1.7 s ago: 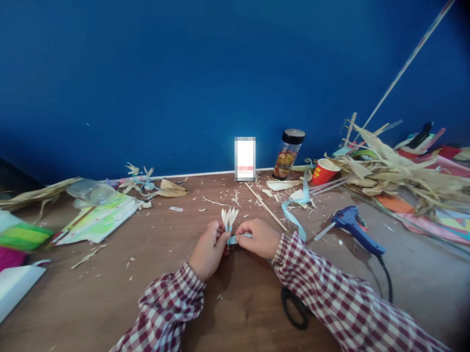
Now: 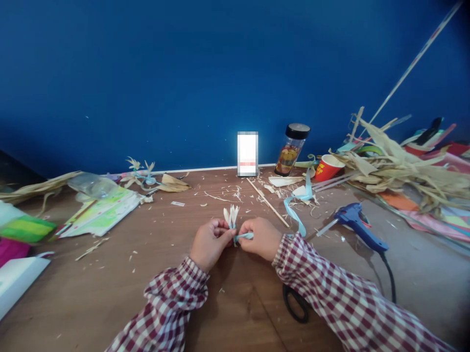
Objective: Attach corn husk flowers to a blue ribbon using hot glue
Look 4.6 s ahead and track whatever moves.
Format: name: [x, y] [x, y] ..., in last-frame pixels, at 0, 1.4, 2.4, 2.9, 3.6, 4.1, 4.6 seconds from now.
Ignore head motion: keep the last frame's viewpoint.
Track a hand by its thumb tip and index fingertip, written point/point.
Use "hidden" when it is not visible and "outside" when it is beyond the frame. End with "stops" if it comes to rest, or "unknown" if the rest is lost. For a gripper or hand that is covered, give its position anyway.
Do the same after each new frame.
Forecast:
corn husk flowers on wire stem: [233, 225] [241, 217] [241, 213] [240, 214] [243, 215] stops
right hand: [240, 239]/[241, 241] [243, 228]/[243, 233] [243, 225]/[243, 228] [241, 226]/[240, 231] [241, 226]/[243, 232] [240, 222]/[243, 232] [241, 221]/[243, 233]

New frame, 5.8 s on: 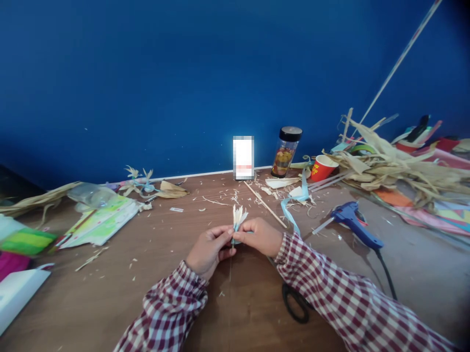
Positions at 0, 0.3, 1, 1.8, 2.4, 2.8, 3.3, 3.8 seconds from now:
corn husk flowers on wire stem: [236, 225] [233, 223] [234, 223] [234, 222] [234, 220] [234, 221] [228, 219] [230, 219]
right hand: [235, 234]/[238, 242] [237, 236]/[239, 241] [235, 239]/[238, 241] [235, 237]/[235, 239] [235, 234]/[234, 238] [235, 235]/[236, 240] [236, 228]/[240, 237] [238, 227]/[242, 229]

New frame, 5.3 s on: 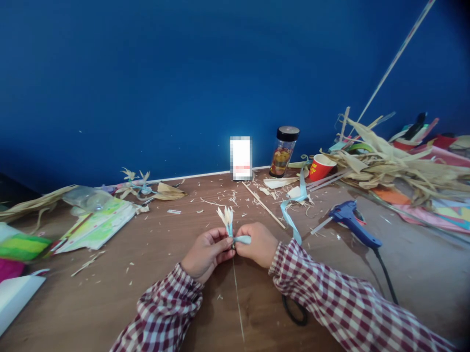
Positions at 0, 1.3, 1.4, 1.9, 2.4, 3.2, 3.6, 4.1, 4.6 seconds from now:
right hand: [236, 245]/[238, 247] [234, 243]/[237, 248] [234, 243]/[236, 249] [234, 244]/[236, 249] [235, 240]/[238, 246] [234, 239]/[237, 249] [234, 237]/[235, 240] [234, 231]/[236, 232] [235, 230]/[237, 231]

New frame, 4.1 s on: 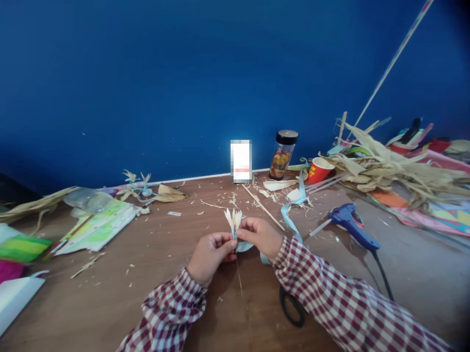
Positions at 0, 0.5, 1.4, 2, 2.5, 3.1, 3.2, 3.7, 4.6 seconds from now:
corn husk flowers on wire stem: [234, 229] [235, 229] [234, 229] [234, 230] [233, 228] [231, 228] [231, 228] [231, 226] [226, 224]
left hand: [240, 241]/[239, 240] [238, 241]/[240, 238] [239, 242]/[239, 241] [239, 243]/[239, 240] [237, 239]/[236, 237] [234, 235]/[235, 234] [234, 235]/[234, 234] [235, 234]/[233, 232] [230, 231]/[229, 229]

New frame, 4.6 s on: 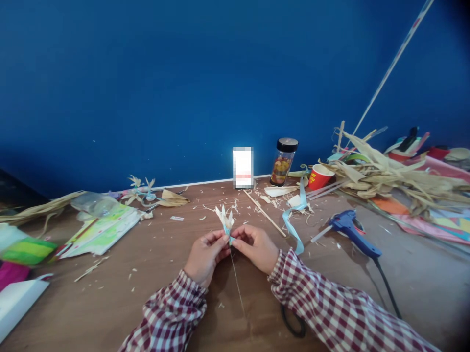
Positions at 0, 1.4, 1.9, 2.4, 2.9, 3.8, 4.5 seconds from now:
right hand: [233, 241]/[231, 238] [232, 241]/[232, 241] [234, 241]/[234, 242] [236, 237]/[236, 244] stops

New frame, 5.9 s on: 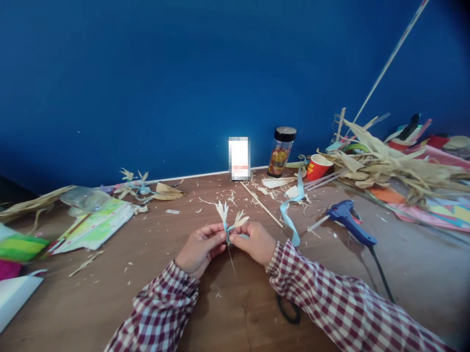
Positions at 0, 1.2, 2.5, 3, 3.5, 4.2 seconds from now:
corn husk flowers on wire stem: [228, 227] [227, 230] [232, 217] [228, 223] [228, 227] [231, 223]
left hand: [228, 234]/[227, 226] [229, 237]/[224, 231] [230, 232]/[231, 229] [231, 235]/[231, 238] [233, 238]/[232, 241] [232, 237]/[235, 230]

